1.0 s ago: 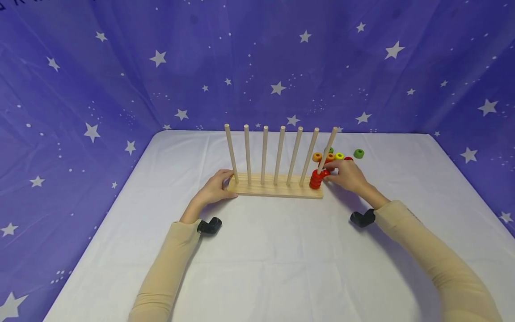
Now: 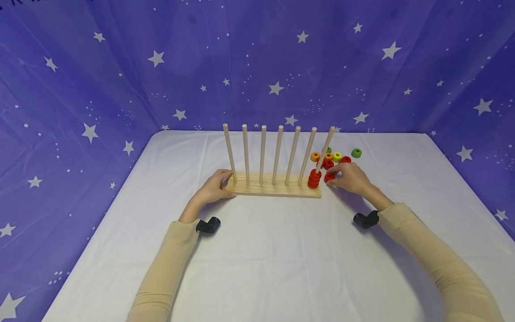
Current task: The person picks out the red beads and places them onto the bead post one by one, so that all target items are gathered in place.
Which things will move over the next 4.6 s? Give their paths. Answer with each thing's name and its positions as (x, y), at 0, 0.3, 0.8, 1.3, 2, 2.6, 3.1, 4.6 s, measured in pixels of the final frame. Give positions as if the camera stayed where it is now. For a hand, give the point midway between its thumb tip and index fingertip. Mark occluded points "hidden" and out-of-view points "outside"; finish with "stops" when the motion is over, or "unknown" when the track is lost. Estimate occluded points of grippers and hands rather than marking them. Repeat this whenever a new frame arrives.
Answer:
red wooden bead: (329, 178) (331, 178) (334, 177) (337, 170) (342, 156) (348, 145) (345, 139) (334, 125)
right hand: (328, 178) (329, 179) (332, 178) (335, 171) (340, 158) (346, 145) (343, 137) (333, 123)

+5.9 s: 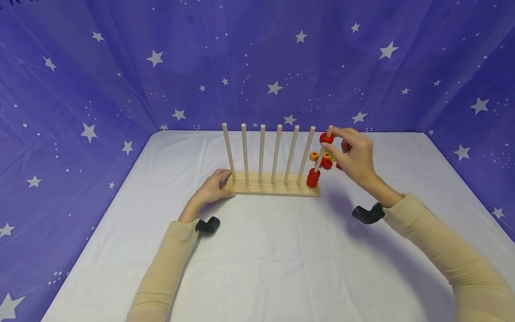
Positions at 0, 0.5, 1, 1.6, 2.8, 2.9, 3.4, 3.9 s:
red wooden bead: (326, 139) (323, 149) (319, 159) (317, 166) stops
right hand: (326, 138) (322, 149) (319, 160) (317, 167) (329, 168) (332, 167) (345, 163) (344, 164)

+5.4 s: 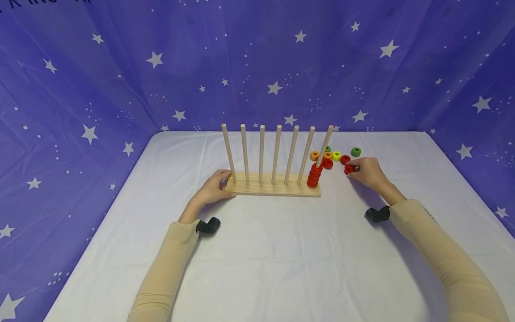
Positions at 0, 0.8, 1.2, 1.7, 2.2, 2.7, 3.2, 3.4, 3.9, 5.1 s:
red wooden bead: (349, 169) (353, 167) (353, 166) (351, 162) (349, 159) (346, 154) (345, 145) (345, 143) (342, 134) (332, 125)
right hand: (348, 170) (353, 168) (352, 167) (349, 164) (347, 161) (344, 155) (344, 146) (343, 143) (341, 134) (331, 124)

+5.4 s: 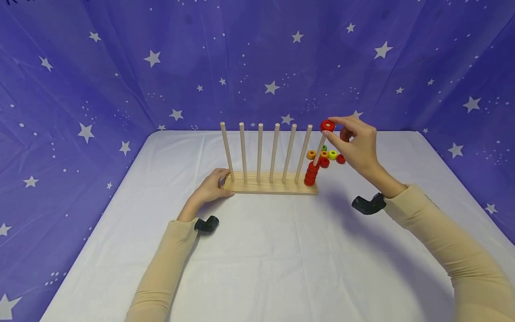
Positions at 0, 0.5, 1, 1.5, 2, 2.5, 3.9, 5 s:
red wooden bead: (327, 126) (326, 128) (323, 137) (321, 145) (319, 152) (316, 160) stops
right hand: (327, 125) (325, 127) (323, 137) (320, 145) (318, 152) (315, 161) (325, 161) (327, 159)

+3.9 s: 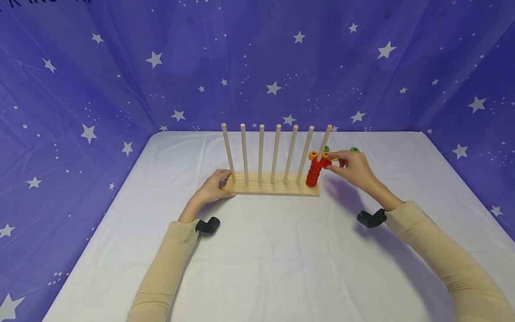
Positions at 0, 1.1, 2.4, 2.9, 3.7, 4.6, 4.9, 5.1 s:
red wooden bead: (326, 164) (325, 164) (329, 167) (333, 164) (340, 152) (343, 136) (343, 132) (342, 131)
right hand: (327, 162) (330, 159) (328, 167) (333, 165) (340, 151) (344, 136) (345, 131) (344, 129)

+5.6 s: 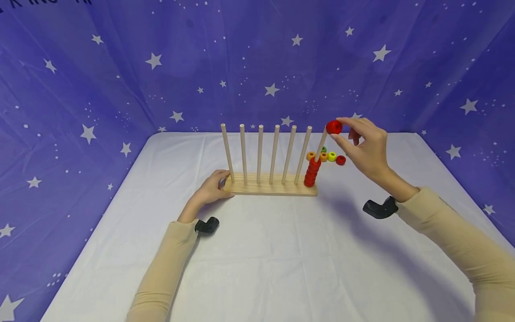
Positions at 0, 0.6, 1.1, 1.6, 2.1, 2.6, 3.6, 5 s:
red wooden bead: (334, 128) (329, 126) (326, 130) (324, 135) (322, 142) (320, 149) (317, 156) (316, 157)
right hand: (334, 127) (328, 125) (327, 129) (325, 134) (322, 142) (319, 148) (317, 158) (335, 153)

